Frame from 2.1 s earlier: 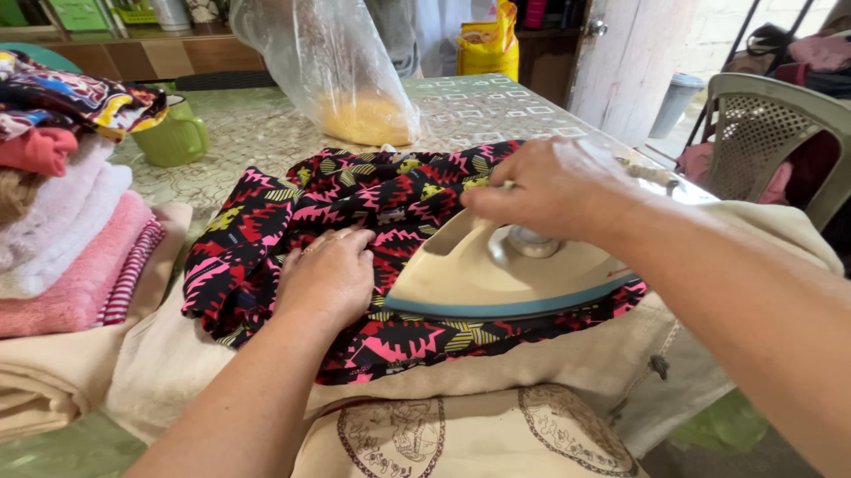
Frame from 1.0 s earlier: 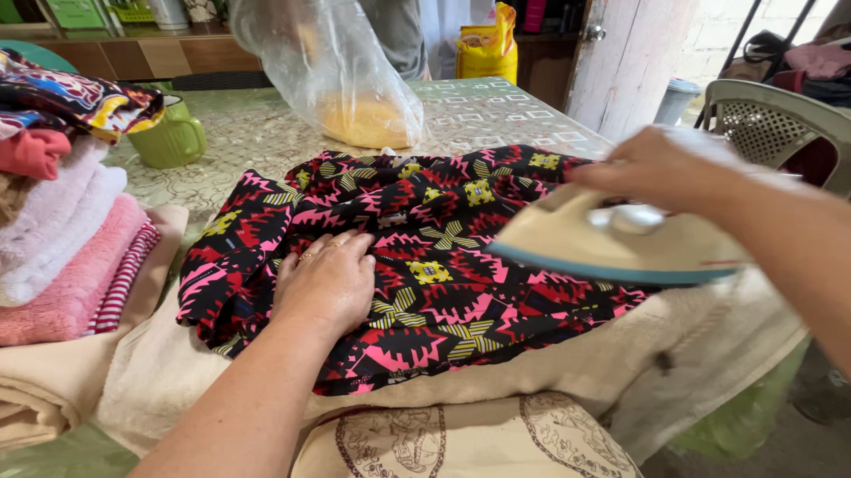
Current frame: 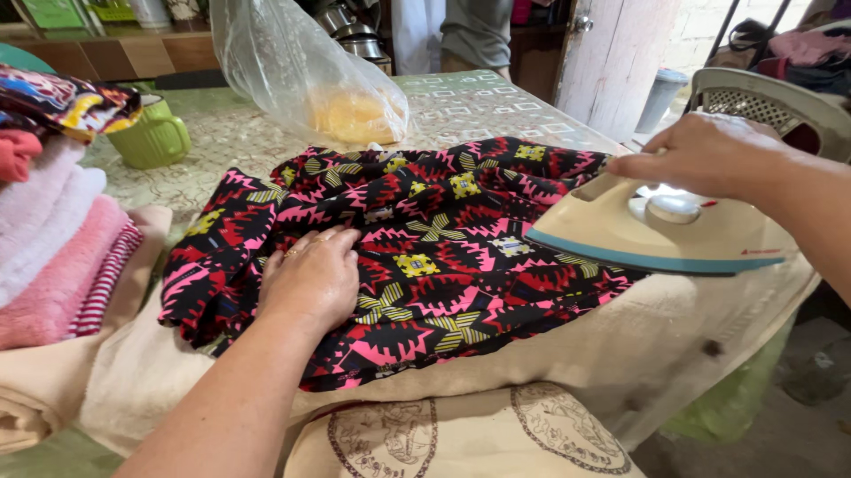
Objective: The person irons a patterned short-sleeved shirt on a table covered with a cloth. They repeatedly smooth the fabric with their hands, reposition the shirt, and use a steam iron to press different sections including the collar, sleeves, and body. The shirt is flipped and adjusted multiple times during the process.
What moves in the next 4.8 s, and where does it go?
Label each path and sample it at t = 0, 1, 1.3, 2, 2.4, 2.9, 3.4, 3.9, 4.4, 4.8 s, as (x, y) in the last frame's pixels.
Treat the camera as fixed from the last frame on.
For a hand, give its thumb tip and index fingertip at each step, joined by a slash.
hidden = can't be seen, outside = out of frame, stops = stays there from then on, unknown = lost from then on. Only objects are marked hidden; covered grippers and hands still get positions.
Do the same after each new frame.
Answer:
cream and teal iron: (665, 223) (681, 227) (511, 270) (654, 230) (496, 276) (700, 226) (451, 275) (706, 225) (420, 281) (625, 231)
black and pink patterned shirt: (396, 252) (396, 252) (396, 252) (396, 252) (374, 255) (400, 256) (347, 253) (378, 267) (305, 269) (359, 277)
left hand: (350, 254)/(352, 231) (340, 254)/(340, 231) (342, 254)/(344, 234) (335, 249)/(336, 227) (332, 227)/(332, 211) (350, 250)/(329, 221) (273, 211)/(281, 200) (294, 224)/(302, 213) (275, 217)/(282, 208) (270, 219)/(278, 206)
right hand: (610, 175)/(642, 174) (629, 186)/(671, 179) (459, 226)/(499, 202) (600, 183)/(645, 186) (443, 230)/(481, 212) (648, 176)/(687, 180) (393, 229)/(445, 220) (645, 171)/(685, 178) (358, 238)/(409, 220) (577, 183)/(625, 194)

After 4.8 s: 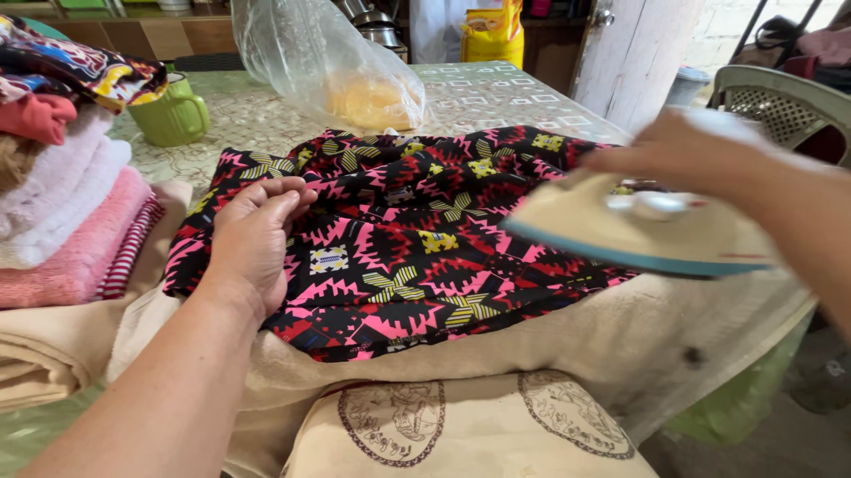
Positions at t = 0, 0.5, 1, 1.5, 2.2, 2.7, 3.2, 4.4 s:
cream and teal iron: (645, 220) (599, 233) (517, 239) (703, 223) (588, 217) (661, 224) (527, 226) (525, 219)
black and pink patterned shirt: (399, 239) (397, 241) (369, 242) (392, 241) (386, 244) (401, 242) (380, 233) (372, 235)
left hand: (295, 193)/(303, 182) (297, 192)/(305, 182) (294, 196)/(304, 186) (298, 196)/(309, 187) (353, 335)/(358, 298) (375, 303)/(366, 304) (345, 218)/(348, 220) (287, 187)/(297, 187)
right hand: (599, 171)/(647, 185) (549, 177)/(589, 192) (472, 183)/(521, 188) (649, 168)/(702, 183) (538, 164)/(584, 175) (601, 165)/(660, 185) (460, 187)/(497, 176) (460, 173)/(513, 178)

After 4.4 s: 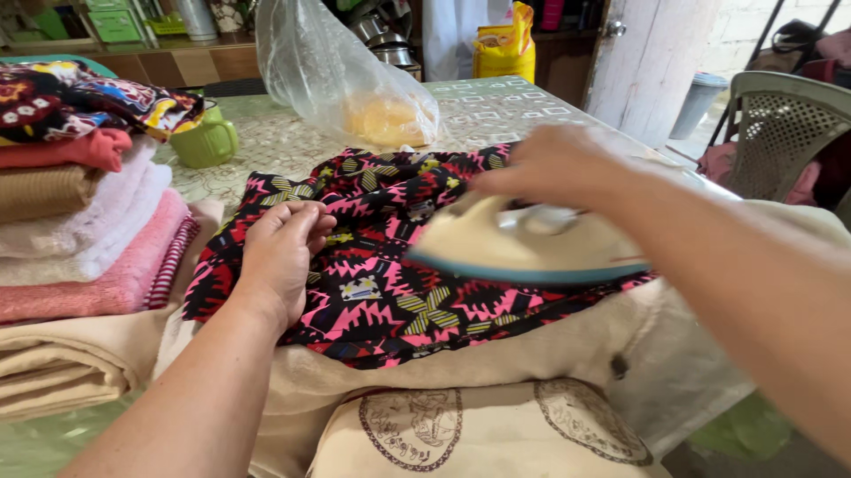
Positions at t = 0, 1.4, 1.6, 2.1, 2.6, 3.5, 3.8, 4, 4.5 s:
cream and teal iron: (539, 236) (682, 232) (733, 224) (780, 223) (756, 207) (763, 211) stops
black and pink patterned shirt: (392, 252) (415, 253) (428, 242) (419, 238) (411, 224) (392, 274) (394, 283) (391, 297) (393, 298)
left hand: (312, 209)/(321, 209) (337, 214)/(345, 219) (436, 267)/(424, 263) (569, 283)/(564, 273) (317, 176)/(320, 156) (469, 242)/(473, 228) (414, 268)/(455, 253) (459, 234)/(434, 208) (405, 171)/(442, 197)
right hand: (475, 192)/(527, 193) (615, 184)/(663, 192) (664, 164)/(716, 172) (708, 192)/(740, 158) (709, 166)/(710, 132) (495, 270)/(471, 266) (530, 251)/(497, 225) (508, 217)/(491, 204) (478, 286)/(455, 254)

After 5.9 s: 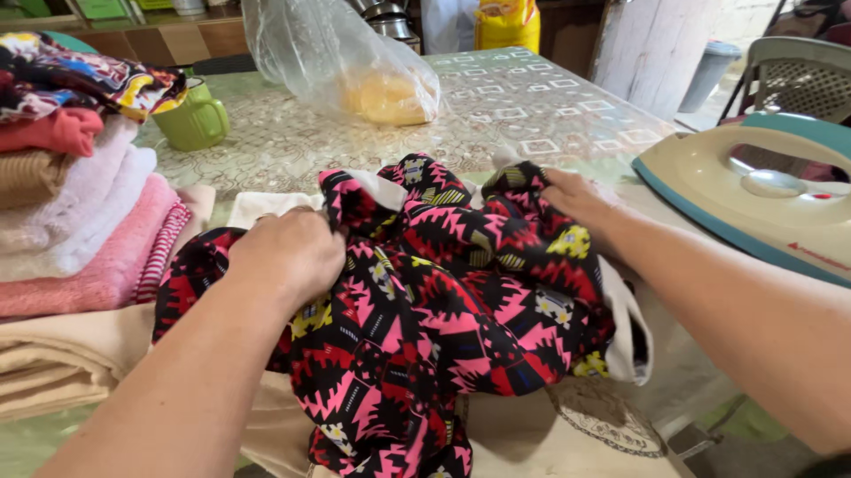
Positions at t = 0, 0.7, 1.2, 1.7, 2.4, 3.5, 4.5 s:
black and pink patterned shirt: (412, 305) (467, 303) (461, 316) (406, 314) (435, 318) (447, 315) (441, 305)
left hand: (336, 236)/(317, 234) (441, 362)/(450, 408) (429, 196)/(411, 193) (267, 255)/(261, 192) (368, 220)/(362, 196) (472, 230)/(460, 209) (483, 226)/(461, 210)
right hand: (544, 193)/(539, 189) (545, 176)/(548, 175) (531, 195)/(542, 202) (605, 194)/(601, 185) (617, 215)/(569, 201) (616, 266)/(621, 252) (596, 306)/(607, 285)

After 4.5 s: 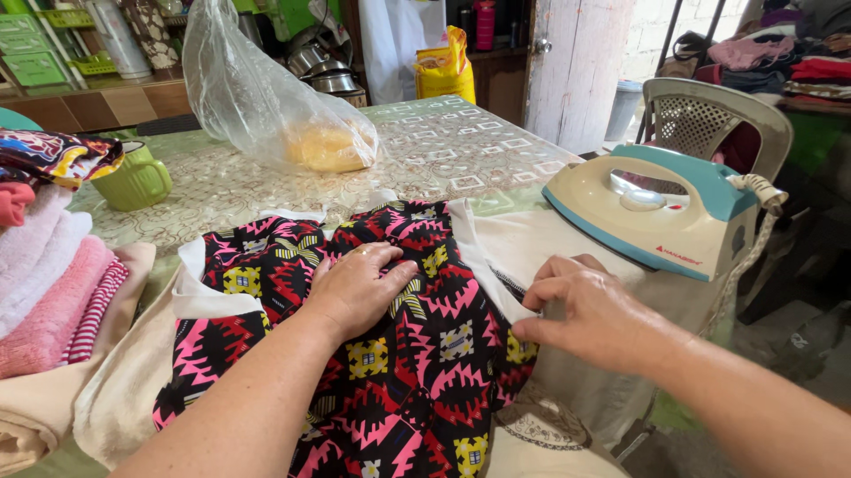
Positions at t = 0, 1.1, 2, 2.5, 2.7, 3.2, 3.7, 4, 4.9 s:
cream and teal iron: (649, 208) (649, 208) (650, 210) (478, 261) (458, 225) (499, 280) (520, 265) (520, 255) (407, 284)
black and pink patterned shirt: (379, 345) (392, 357) (396, 347) (379, 360) (372, 358) (379, 366) (395, 359) (395, 356) (351, 376)
left hand: (414, 267)/(398, 253) (422, 281)/(404, 243) (379, 253)/(375, 240) (340, 253)/(346, 242) (375, 273)/(372, 266) (385, 276)/(378, 261) (404, 255)/(414, 235) (411, 252)/(419, 226) (169, 335)/(152, 300)
right hand: (515, 334)/(527, 314) (448, 230)/(480, 218) (623, 183)/(650, 162) (465, 220)/(486, 201) (444, 190)/(467, 167) (484, 235)/(510, 214) (505, 229)/(534, 207) (508, 216)/(536, 193) (400, 252)/(422, 240)

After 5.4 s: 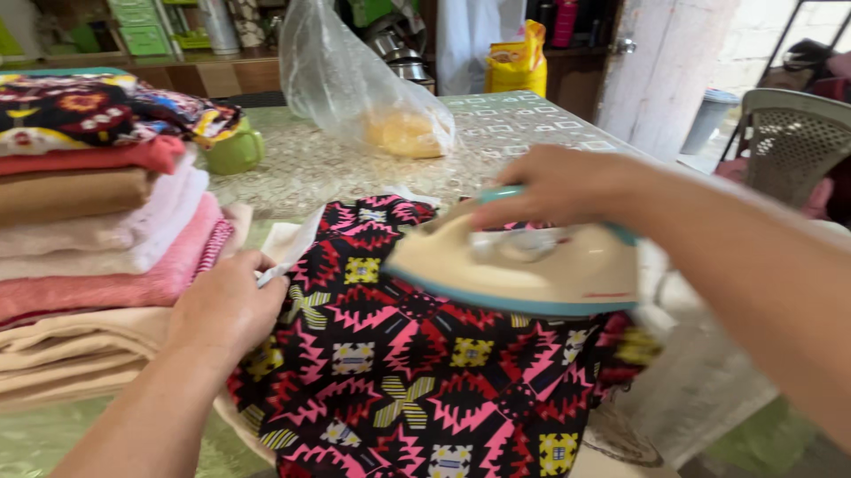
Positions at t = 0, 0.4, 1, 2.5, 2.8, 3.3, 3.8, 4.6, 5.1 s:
cream and teal iron: (521, 256) (751, 243) (770, 245) (770, 245) (774, 251) (743, 212) (419, 283) (790, 267) (754, 225)
black and pink patterned shirt: (412, 345) (445, 328) (448, 333) (458, 325) (465, 316) (461, 323) (433, 370) (454, 323) (463, 322)
left hand: (283, 279)/(271, 271) (333, 260)/(308, 225) (348, 262)/(353, 239) (273, 256)/(270, 222) (286, 253)/(280, 236) (290, 262)/(268, 237) (281, 256)/(269, 249) (272, 261)/(263, 257) (287, 274)/(260, 243)
right hand: (470, 229)/(488, 212) (699, 198)/(732, 197) (587, 271)/(614, 261) (574, 268)/(579, 235) (714, 212)/(749, 171) (707, 170)/(714, 150) (366, 254)/(378, 218) (750, 211)/(769, 202) (708, 169)/(746, 144)

